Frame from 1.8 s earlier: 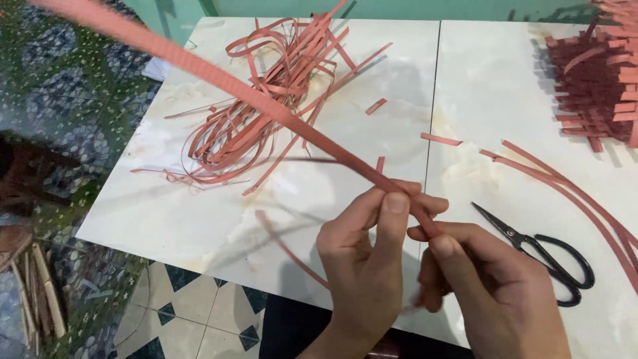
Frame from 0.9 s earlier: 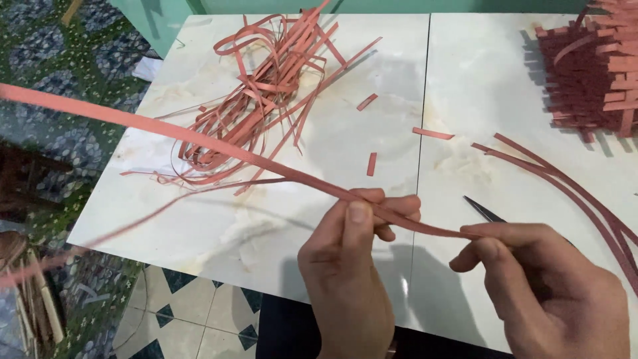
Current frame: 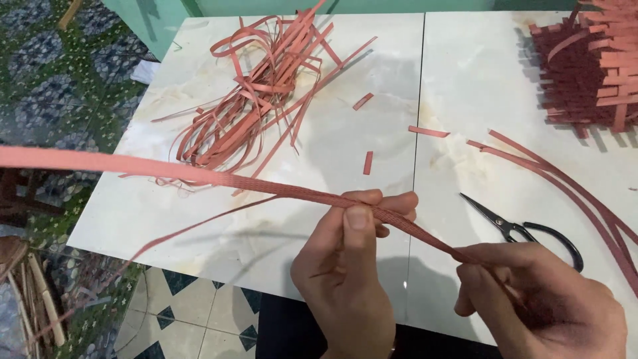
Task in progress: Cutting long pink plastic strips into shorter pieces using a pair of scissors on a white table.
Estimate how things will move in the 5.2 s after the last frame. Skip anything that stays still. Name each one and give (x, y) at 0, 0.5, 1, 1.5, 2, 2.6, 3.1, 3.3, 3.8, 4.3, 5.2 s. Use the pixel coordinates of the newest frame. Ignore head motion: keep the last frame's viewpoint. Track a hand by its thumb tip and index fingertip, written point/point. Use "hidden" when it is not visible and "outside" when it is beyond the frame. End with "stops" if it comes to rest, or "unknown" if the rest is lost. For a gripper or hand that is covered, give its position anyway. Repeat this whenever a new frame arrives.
black scissors: (513, 229) (513, 229) (513, 229) (513, 229) (513, 229) (513, 229) (492, 282) (438, 307) (438, 270) (444, 268) (496, 259)
long pink plastic strips: (284, 190) (292, 185) (339, 182) (291, 212) (280, 235) (293, 243) (298, 231) (304, 229) (307, 234) (307, 233) (298, 222)
left hand: (355, 211)/(388, 203) (364, 206)/(396, 199) (415, 248)/(439, 284) (446, 243)/(419, 256) (455, 268)/(438, 309) (420, 230)/(380, 260) (408, 208)/(378, 217) (418, 203)/(388, 216) (419, 235)/(393, 239) (420, 241)/(395, 232) (419, 219)/(388, 222)
right hand: (465, 269)/(454, 269) (468, 262)/(459, 270) (453, 212)/(453, 233) (470, 243)/(457, 266) (525, 252)/(506, 285) (543, 254)/(545, 243) (501, 299)/(503, 293) (455, 345)/(453, 332) (455, 288)/(445, 306) (457, 282)/(419, 270) (487, 274)/(485, 285)

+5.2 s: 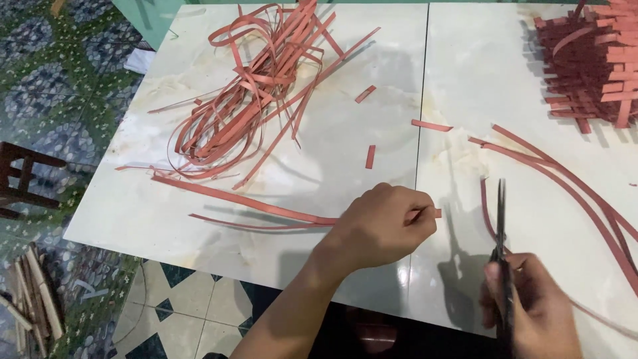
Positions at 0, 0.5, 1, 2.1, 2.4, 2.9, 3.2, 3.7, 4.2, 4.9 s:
black scissors: (501, 254) (465, 262) (467, 242) stops
long pink plastic strips: (304, 217) (316, 214) (327, 218) (526, 249) (514, 266) (513, 259) (553, 206) (589, 211) (625, 194) (632, 187)
pink plastic strip piece: (553, 287) (553, 287) (553, 287) (553, 287) (553, 287) (553, 287) (553, 287) (553, 287) (553, 287) (537, 276)
left hand: (426, 215)/(396, 218) (453, 227)/(425, 243) (469, 243)/(450, 257) (505, 255)/(475, 253) (485, 272)/(481, 275) (465, 247)/(480, 251) (503, 178)/(534, 181) (538, 174)/(553, 182) (516, 178)/(561, 158) (480, 242)/(469, 221)
right hand: (490, 269)/(488, 280) (464, 275)/(473, 256) (494, 268)/(480, 246) outside/(605, 244) (600, 285)/(569, 266) outside/(637, 273) (623, 308)/(629, 312) (616, 311)/(637, 312) outside (553, 292)/(544, 282)

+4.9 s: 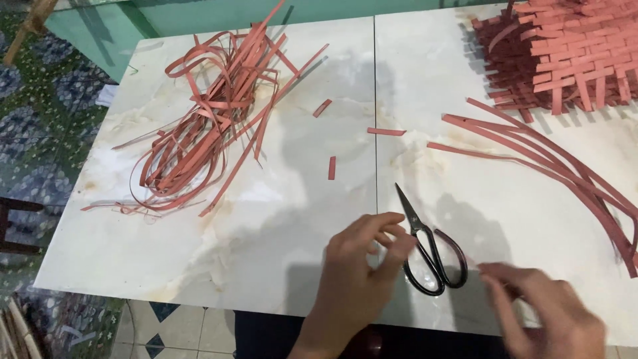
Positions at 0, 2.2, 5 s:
long pink plastic strips: (543, 172) (349, 232) (315, 207)
pink plastic strip piece: (477, 265) (412, 186) (298, 218)
left hand: (411, 240)/(404, 221) (331, 223)/(346, 221) (192, 66)/(236, 68)
right hand: (492, 278)/(482, 269) (431, 193)/(423, 192) unknown

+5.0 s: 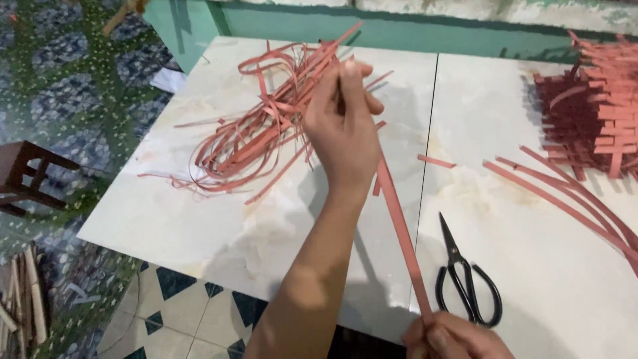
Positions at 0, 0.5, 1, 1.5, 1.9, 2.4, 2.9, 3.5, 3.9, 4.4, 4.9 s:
long pink plastic strips: (397, 214) (400, 208) (399, 211) (398, 211) (442, 204) (434, 207) (406, 208) (363, 222) (380, 236) (386, 237) (393, 236)
pink plastic strip piece: (399, 219) (402, 213) (400, 216) (399, 216) (450, 204) (434, 207) (406, 208) (363, 222) (380, 236) (386, 237) (393, 236)
left hand: (343, 65)/(371, 74) (353, 47)/(370, 74) (356, 50)/(355, 94) (361, 61)/(378, 84) (450, 170)/(444, 171) (442, 245)/(437, 265) (419, 228)/(421, 242) (382, 233)/(386, 251) (392, 242)/(403, 259) (377, 222)/(385, 234) (317, 163)/(338, 179)

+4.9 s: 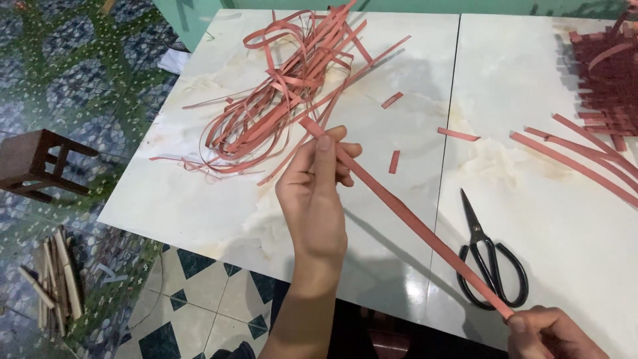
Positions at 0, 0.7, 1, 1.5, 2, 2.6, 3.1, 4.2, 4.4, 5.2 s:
long pink plastic strips: (407, 215) (460, 214) (543, 239) (623, 253) (535, 193) (509, 182) (487, 189) (500, 212) (515, 209) (506, 208)
pink plastic strip piece: (407, 215) (460, 214) (544, 235) (624, 250) (536, 191) (509, 182) (487, 189) (504, 213) (515, 209) (506, 208)
single pink plastic strip: (578, 168) (578, 168) (578, 168) (578, 168) (578, 168) (578, 168) (578, 168) outside (607, 225) (568, 208)
left hand: (324, 139)/(346, 156) (347, 145)/(367, 146) (425, 184)/(439, 193) (487, 175)/(490, 178) (566, 211)/(561, 211) (567, 242)/(565, 235) (552, 250)/(549, 259) (530, 259)/(524, 271) (537, 262)/(531, 273) (547, 269)/(537, 276)
right hand: (507, 319)/(506, 332) (591, 292)/(583, 304) outside outside outside/(630, 308) (566, 306)/(551, 310) (556, 319)/(543, 324) (629, 302)/(614, 299) (547, 303)/(532, 304) (539, 304)/(527, 300)

